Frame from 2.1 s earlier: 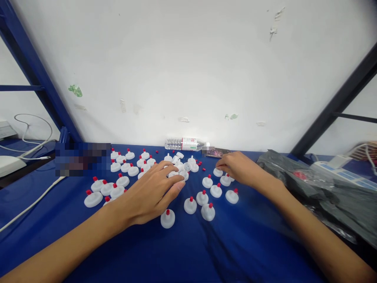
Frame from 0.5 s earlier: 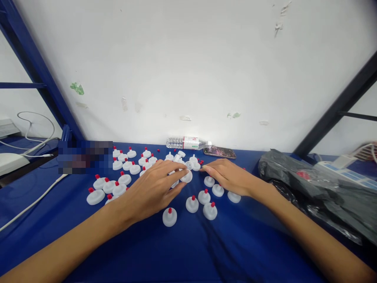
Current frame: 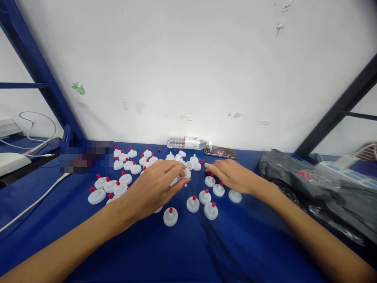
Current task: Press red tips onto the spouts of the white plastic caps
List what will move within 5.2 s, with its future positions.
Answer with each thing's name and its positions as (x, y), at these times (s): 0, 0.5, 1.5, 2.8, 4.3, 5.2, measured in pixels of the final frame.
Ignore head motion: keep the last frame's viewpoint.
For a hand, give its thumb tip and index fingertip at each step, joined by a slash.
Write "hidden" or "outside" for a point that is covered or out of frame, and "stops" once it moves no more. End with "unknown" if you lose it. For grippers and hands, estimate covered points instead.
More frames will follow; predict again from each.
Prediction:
white plastic spout cap: (186, 174) (185, 173) (186, 173) (188, 178) (219, 149) (210, 172)
left hand: (186, 180)/(185, 179) (186, 180)/(182, 182) (186, 182)/(193, 170) (188, 187)/(192, 178) (171, 169)/(182, 166) (174, 169)/(182, 171)
right hand: (207, 166)/(212, 178) (213, 173)/(210, 176) (202, 176)/(198, 169) (200, 175)/(196, 171) (216, 150)/(214, 147) (208, 166)/(208, 174)

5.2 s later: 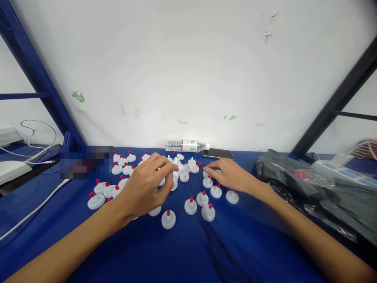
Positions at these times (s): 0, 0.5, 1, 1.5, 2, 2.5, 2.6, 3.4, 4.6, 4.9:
white plastic spout cap: hidden hidden hidden (173, 175) (185, 193) (209, 242) (200, 225) hidden (200, 214) (200, 214)
left hand: (171, 172)/(179, 174) (174, 182)/(174, 182) (171, 184)/(171, 189) (170, 182)/(172, 185) (178, 192)/(182, 192) (204, 246)/(203, 245) (192, 227)/(197, 223) (203, 234)/(210, 229) (194, 225)/(206, 227) (197, 225)/(207, 227)
right hand: (205, 168)/(206, 176) (208, 158)/(213, 171) (208, 157)/(209, 167) (207, 162)/(198, 163) (211, 156)/(202, 163) (212, 155)/(204, 164) (213, 155)/(206, 164) (200, 165)/(196, 163) (209, 160)/(210, 158) (209, 160)/(211, 159)

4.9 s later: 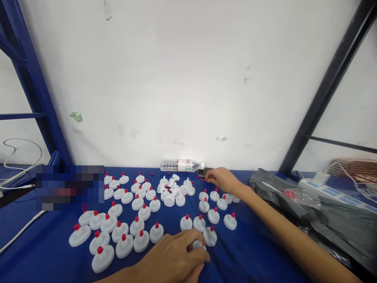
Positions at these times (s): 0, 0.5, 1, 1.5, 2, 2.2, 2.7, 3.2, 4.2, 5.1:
white plastic spout cap: (199, 246) (198, 245) (197, 246) (194, 238) stops
white plastic spout cap: hidden hidden hidden hidden hidden hidden (191, 191) (191, 191) (191, 191) (190, 205)
small red tip: (199, 178) (200, 182) (207, 174) (195, 227) hidden hidden hidden (196, 228) stops
small red tip: hidden hidden hidden hidden hidden hidden hidden hidden (193, 185) (189, 197)
left hand: (196, 260)/(207, 262) (195, 264)/(208, 264) (193, 259)/(207, 259) (192, 248)/(202, 252) (192, 248)/(206, 248) (188, 246)/(205, 242) (193, 260)/(202, 257) (193, 261)/(201, 263) stops
right hand: (205, 181)/(207, 179) (201, 183)/(202, 184) (209, 175)/(207, 175) (197, 231)/(192, 235) (200, 233)/(194, 237) (200, 233)/(195, 236) (195, 234)/(188, 223) (202, 189)/(195, 182) (195, 185)/(195, 186) (191, 193)/(191, 198)

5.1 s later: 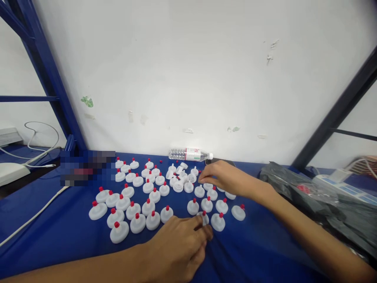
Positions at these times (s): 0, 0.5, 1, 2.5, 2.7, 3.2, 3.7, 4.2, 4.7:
white plastic spout cap: hidden hidden hidden (173, 162) (173, 164) (174, 165) (172, 163) (180, 199) (178, 201)
small red tip: (200, 183) hidden hidden (199, 191) stops
small red tip: hidden hidden hidden (206, 167) (203, 165) (195, 162) (185, 157) (181, 165) (183, 169)
left hand: (200, 244)/(209, 246) (201, 244)/(209, 246) (201, 244)/(210, 246) (175, 167)/(179, 154) (175, 171)/(178, 157) (180, 171)/(178, 159) (177, 168)/(175, 163) (178, 176)/(181, 173) (183, 202)/(182, 201)

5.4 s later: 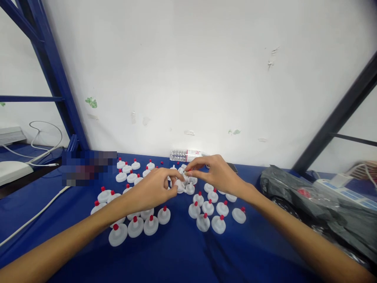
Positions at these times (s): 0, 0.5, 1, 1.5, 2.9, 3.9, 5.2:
white plastic spout cap: (173, 181) (177, 174) (187, 176) (208, 177) hidden (209, 180) (209, 180)
white plastic spout cap: hidden hidden hidden hidden (186, 196) (180, 200) (185, 182)
small red tip: (186, 171) (183, 170) (188, 168) (208, 171) hidden hidden hidden
small red tip: hidden hidden hidden hidden hidden (202, 177) (192, 177)
left hand: (179, 186)/(185, 183) (181, 174)/(183, 168) (180, 170)/(181, 164) (174, 181)/(181, 182) (183, 198)/(189, 198) (183, 200)/(185, 201) (184, 192)/(191, 194)
right hand: (187, 173)/(185, 174) (184, 172)/(183, 172) (190, 168)/(188, 168) (209, 174)/(208, 176) (191, 179)/(190, 184) (204, 176)/(201, 179) (194, 177)/(189, 170)

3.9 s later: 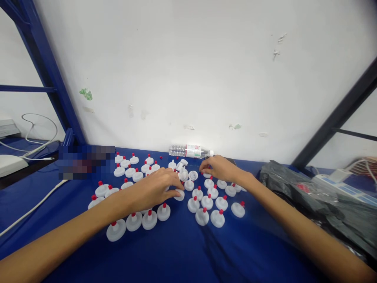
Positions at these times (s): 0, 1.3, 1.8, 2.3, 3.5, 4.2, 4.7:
white plastic spout cap: (179, 194) (184, 177) (183, 182) (178, 175) hidden hidden hidden
small red tip: (201, 171) (191, 171) (186, 172) hidden hidden hidden hidden
left hand: (182, 195)/(184, 196) (183, 187)/(190, 189) (186, 187)/(190, 185) (182, 171)/(181, 169) (179, 177)/(181, 178) (177, 174)/(180, 162) (176, 172)/(184, 168)
right hand: (203, 171)/(200, 173) (194, 172)/(189, 164) (187, 178)/(185, 173) (198, 161)/(194, 155) (195, 171)/(191, 168) (194, 171)/(192, 173) (195, 181)/(193, 185)

